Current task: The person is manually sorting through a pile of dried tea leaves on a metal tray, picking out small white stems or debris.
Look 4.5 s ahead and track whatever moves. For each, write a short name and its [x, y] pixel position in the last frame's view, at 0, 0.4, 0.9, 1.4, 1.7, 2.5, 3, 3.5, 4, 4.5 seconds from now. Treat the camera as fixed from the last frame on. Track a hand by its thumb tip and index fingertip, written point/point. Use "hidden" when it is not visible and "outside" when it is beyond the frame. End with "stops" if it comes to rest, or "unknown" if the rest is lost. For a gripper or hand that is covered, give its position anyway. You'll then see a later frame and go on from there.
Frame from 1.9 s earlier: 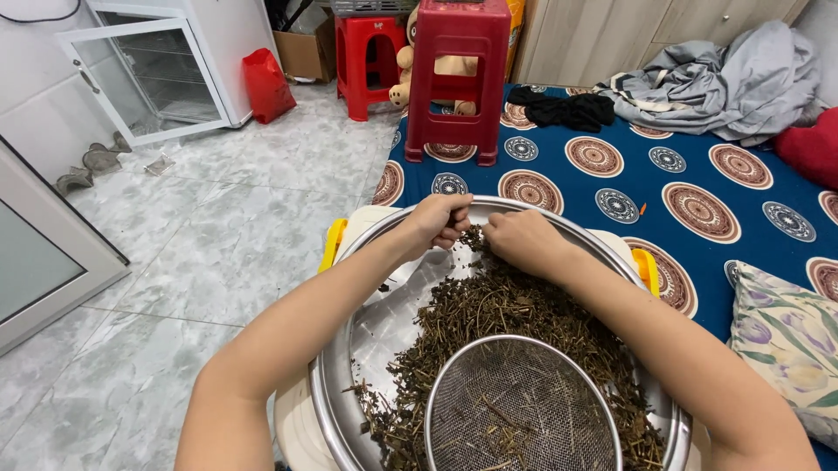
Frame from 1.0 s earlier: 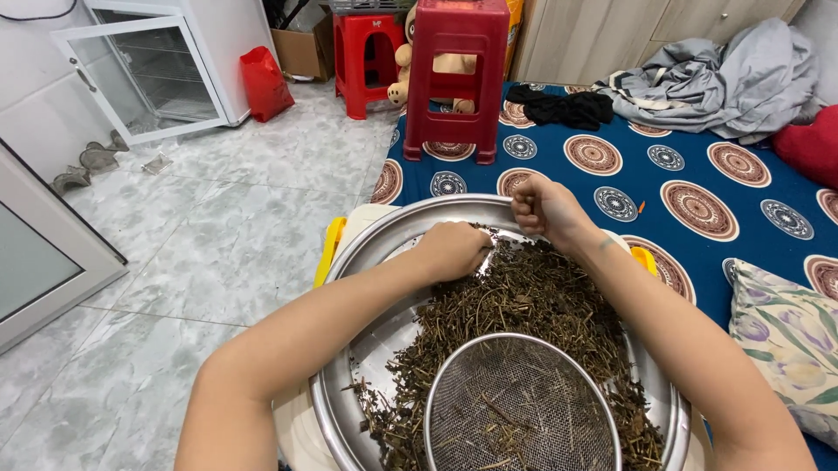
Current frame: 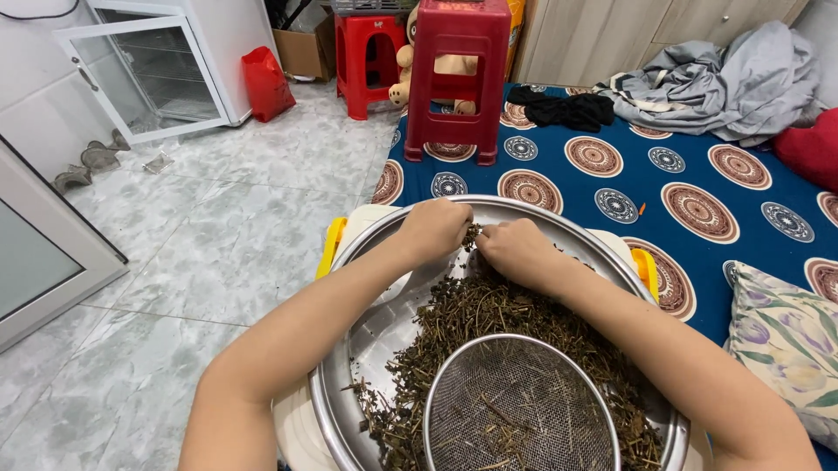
small clump of dried tea leaves: [471, 237] [473, 240] [495, 242] [469, 240] [469, 240] [469, 240] [467, 241] [471, 243] [477, 244] [463, 242]
left hand: [465, 223]/[461, 224] [471, 227]/[473, 226] [482, 242]/[479, 243] [474, 221]/[468, 218] [455, 199]/[452, 204] [454, 229]/[467, 234] [451, 227]/[463, 230] [462, 229]/[470, 226] [463, 232]/[467, 229] [468, 203]/[460, 217]
right hand: [489, 245]/[489, 246] [492, 230]/[497, 228] [494, 222]/[497, 221] [496, 221]/[495, 219] [495, 225]/[487, 220] [494, 239]/[476, 228] [494, 238]/[479, 228] [494, 234]/[478, 221] [495, 227]/[482, 218] [488, 236]/[478, 230]

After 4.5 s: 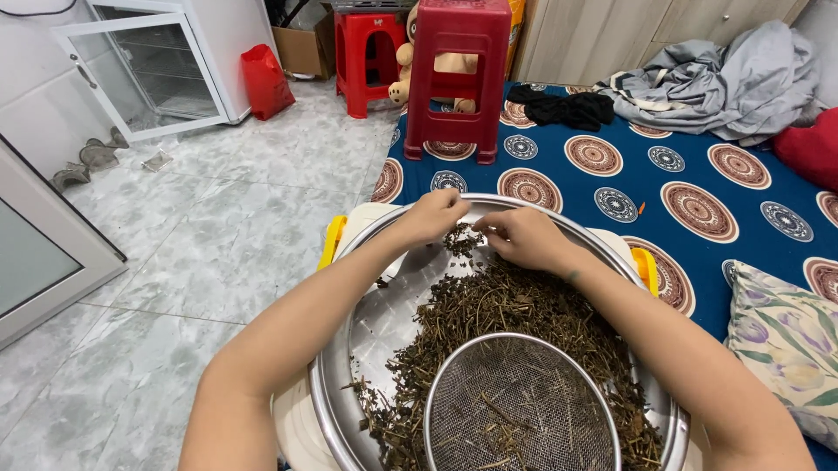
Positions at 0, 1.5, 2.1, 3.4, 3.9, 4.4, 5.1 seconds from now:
small clump of dried tea leaves: [462, 241] [476, 243] [473, 246] [481, 249] [477, 247] [480, 249] [466, 246]
left hand: [467, 202]/[460, 215] [465, 230]/[466, 230] [468, 244]/[472, 242] [466, 239]/[460, 244] [459, 237]/[463, 238] [468, 237]/[464, 240] [466, 205]/[463, 213]

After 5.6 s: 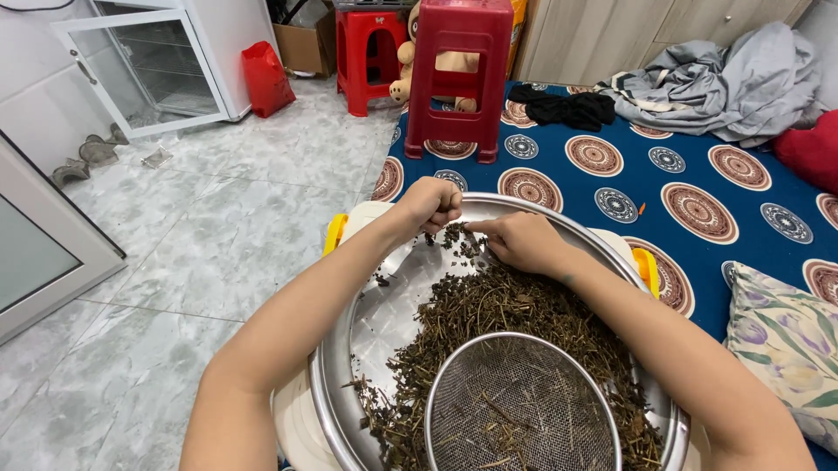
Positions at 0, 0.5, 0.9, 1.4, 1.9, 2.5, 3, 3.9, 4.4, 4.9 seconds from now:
left hand: [449, 202]/[458, 204] [457, 206]/[474, 204] [465, 225]/[471, 229] [469, 230]/[469, 232] [468, 230]/[464, 227] [468, 235]/[469, 236] [463, 203]/[457, 207] [461, 212]/[464, 217] [462, 231]/[464, 230] [462, 225]/[461, 223]
right hand: [492, 241]/[468, 226] [493, 237]/[478, 227] [493, 229]/[478, 219] [495, 225]/[481, 217] [495, 226]/[483, 220] [495, 225]/[485, 220] [496, 228]/[485, 222] [492, 235]/[474, 223] [493, 228]/[478, 217] [493, 228]/[480, 218]

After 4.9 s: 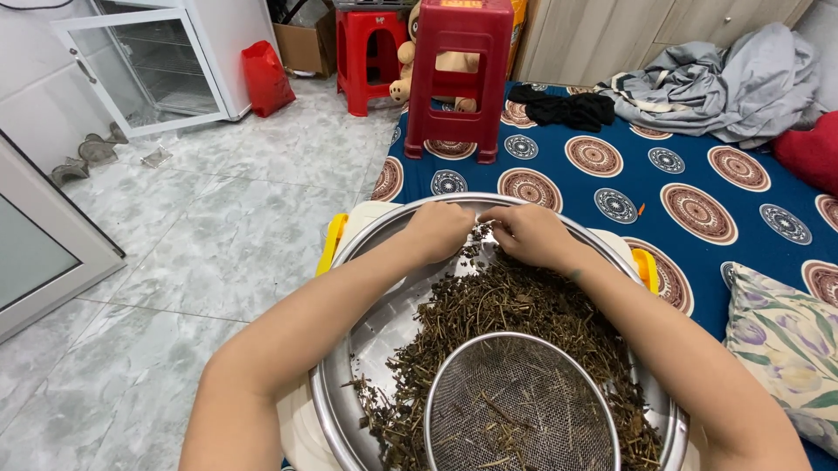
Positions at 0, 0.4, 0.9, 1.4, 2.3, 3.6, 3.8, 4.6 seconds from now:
left hand: [462, 225]/[462, 223] [455, 198]/[456, 204] [467, 207]/[474, 207] [464, 230]/[464, 231] [462, 229]/[461, 233] [466, 228]/[462, 236] [463, 240]/[458, 237] [463, 244]/[462, 249]
right hand: [494, 228]/[481, 218] [495, 233]/[481, 225] [493, 239]/[478, 232] [496, 233]/[486, 234] [496, 233]/[488, 234] [492, 246]/[478, 246] [494, 243]/[480, 243] [493, 238]/[485, 238]

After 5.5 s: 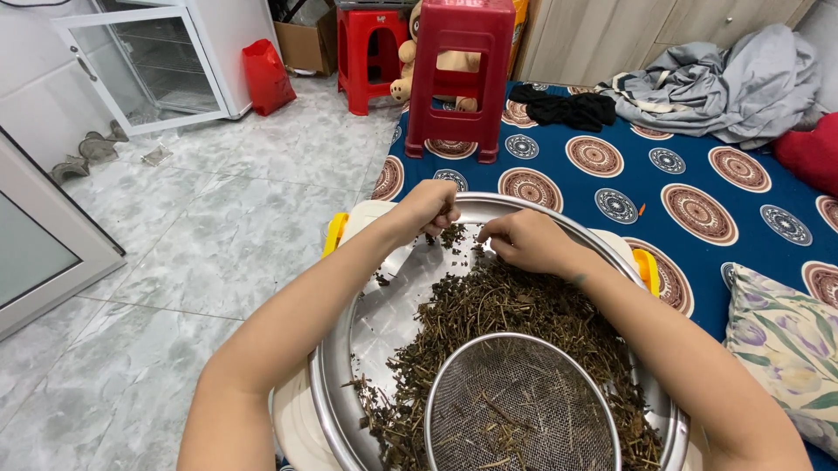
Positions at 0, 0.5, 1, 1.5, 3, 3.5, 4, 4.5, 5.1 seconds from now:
small clump of dried tea leaves: [452, 237] [452, 237] [482, 244] [476, 241] [469, 244] [481, 247] [452, 237] [452, 237] [468, 249]
left hand: [455, 202]/[457, 203] [464, 211]/[473, 226] [472, 246]/[473, 244] [470, 237]/[470, 235] [466, 234]/[477, 231] [469, 241]/[464, 245] [463, 211]/[457, 212] [458, 188]/[444, 196] [460, 239]/[460, 239]
right hand: [491, 242]/[481, 243] [494, 244]/[482, 246] [501, 234]/[490, 240] [501, 233]/[491, 238] [497, 240]/[483, 237] [499, 234]/[487, 235] [497, 236]/[486, 235] [489, 239]/[473, 230] [495, 231]/[480, 224]

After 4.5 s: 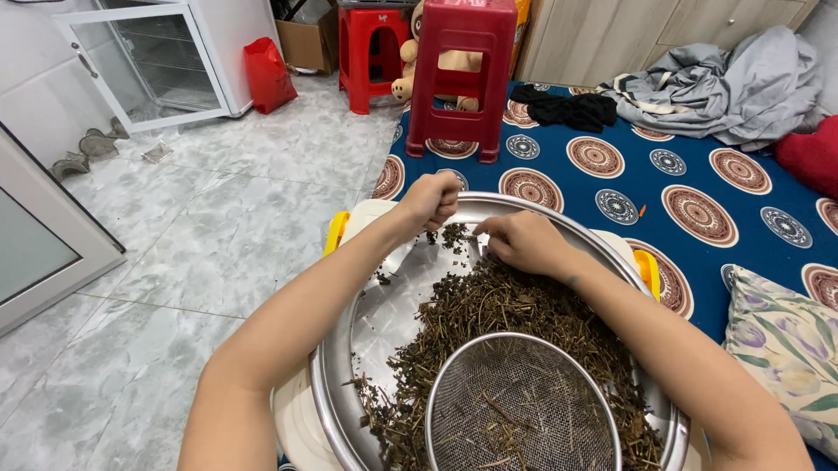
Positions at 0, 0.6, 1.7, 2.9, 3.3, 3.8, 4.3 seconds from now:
small clump of dried tea leaves: [453, 237] [469, 249] [448, 236] [448, 236] [464, 244] stops
left hand: [460, 188]/[446, 196] [461, 239]/[461, 239] [522, 414]/[560, 435] [514, 278]/[532, 274] [458, 229]/[458, 214] [434, 233]/[442, 226] [435, 230]/[443, 227]
right hand: [491, 240]/[474, 230] [497, 231]/[482, 224] [502, 221]/[486, 219] [527, 287]/[528, 286] [473, 226]/[471, 219] [478, 233]/[472, 232] [478, 239]/[464, 239]

